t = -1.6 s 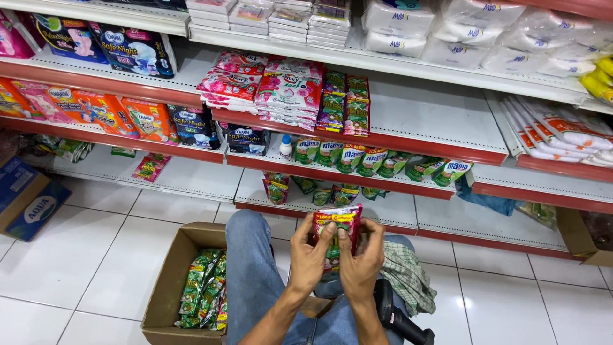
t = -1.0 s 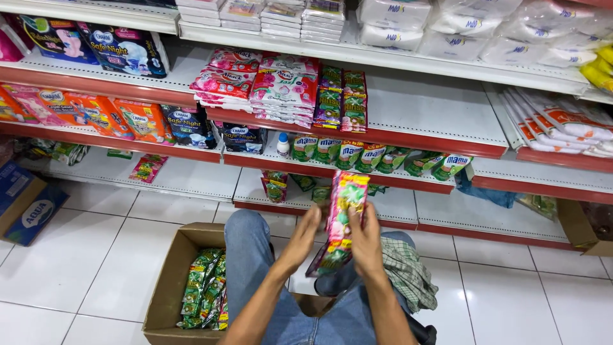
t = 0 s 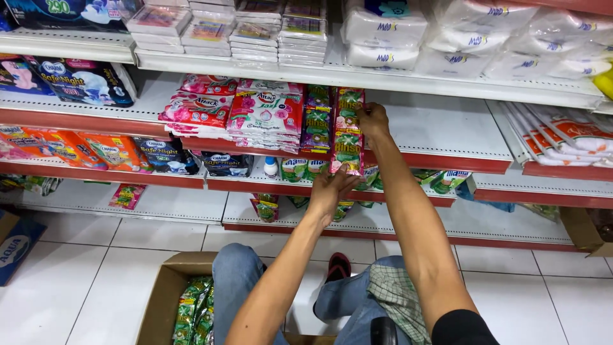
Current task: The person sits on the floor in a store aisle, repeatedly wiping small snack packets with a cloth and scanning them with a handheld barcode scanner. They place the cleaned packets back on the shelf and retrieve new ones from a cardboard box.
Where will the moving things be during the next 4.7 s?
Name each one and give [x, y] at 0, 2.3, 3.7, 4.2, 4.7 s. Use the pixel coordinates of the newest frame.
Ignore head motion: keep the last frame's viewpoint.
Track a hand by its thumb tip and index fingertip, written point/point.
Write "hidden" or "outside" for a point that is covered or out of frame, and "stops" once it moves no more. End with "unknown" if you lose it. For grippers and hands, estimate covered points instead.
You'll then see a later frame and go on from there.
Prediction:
pink and green Rinso sachet strip: [348, 132] [335, 135] stops
pink and green Rinso sachet strip: hidden [214, 249] [197, 279] [167, 266] [230, 206]
green checked cloth: [396, 299] hidden hidden hidden [341, 301]
left hand: [344, 166]/[340, 162] outside [200, 249]/[198, 241] [151, 225]/[158, 224] [241, 195]/[242, 158]

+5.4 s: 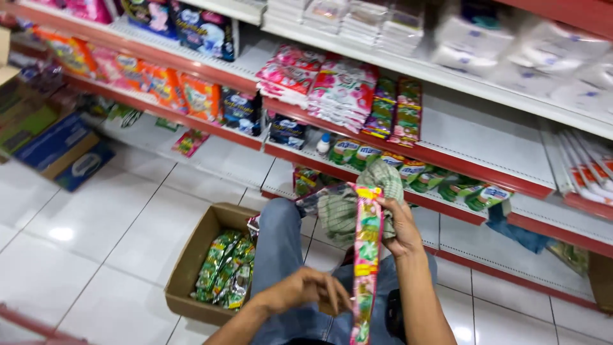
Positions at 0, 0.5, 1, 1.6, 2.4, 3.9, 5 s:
pink and green Rinso sachet strip: [367, 254] [320, 220] [327, 221] [326, 180] [360, 218] [311, 226] [355, 263]
green checked cloth: [354, 204] [361, 212] [365, 219] [336, 265] [461, 189] [343, 274] [443, 292]
left hand: [326, 300]/[331, 306] [281, 163]/[313, 168] [312, 153]/[336, 143] [303, 169]/[312, 135] [289, 247]/[301, 255] [296, 160]/[305, 142] [341, 237]/[364, 234]
right hand: [380, 198]/[375, 192] [359, 250]/[358, 219] [364, 231]/[366, 215] [363, 250]/[341, 247] [446, 198]/[449, 178] [335, 306]/[336, 286] [471, 301]/[477, 278]

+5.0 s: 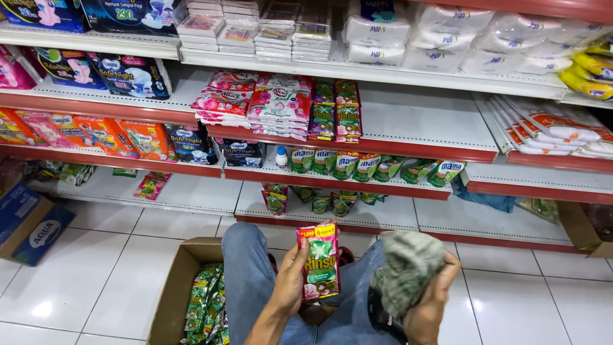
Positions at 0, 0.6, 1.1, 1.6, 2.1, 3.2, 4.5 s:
pink and green Rinso sachet strip: [319, 262] [321, 270] [325, 238] [319, 265] [325, 241] [312, 238] [313, 223]
green checked cloth: [407, 270] [383, 242] [332, 256] [344, 251] [354, 268] [334, 283] [340, 260]
left hand: [304, 240]/[328, 232] [314, 257]/[331, 242] [305, 244]/[324, 221] [314, 246]/[334, 221] [301, 237]/[320, 208] [281, 218]/[301, 186] [278, 228]/[333, 218]
right hand: [431, 273]/[435, 250] [349, 259]/[346, 245] [311, 272]/[323, 237] [329, 251]/[339, 235] [317, 269]/[316, 253] [322, 286]/[327, 274] [309, 279]/[311, 249]

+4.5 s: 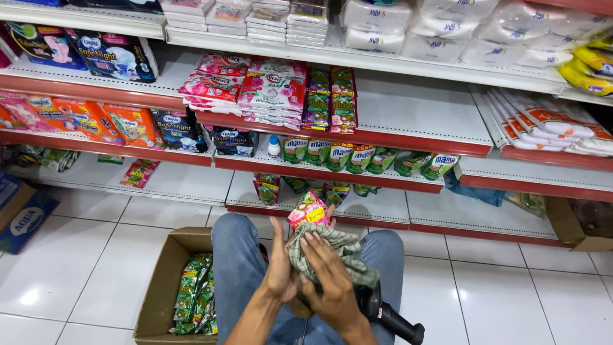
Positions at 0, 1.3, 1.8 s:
pink and green Rinso sachet strip: [308, 216] [294, 237] [314, 247]
green checked cloth: [335, 254] [318, 270] [332, 273]
left hand: [273, 220]/[329, 211] [250, 218]/[303, 205] [287, 247]/[307, 241]
right hand: [303, 272]/[306, 242] [321, 267]/[335, 243] [336, 255]/[351, 233]

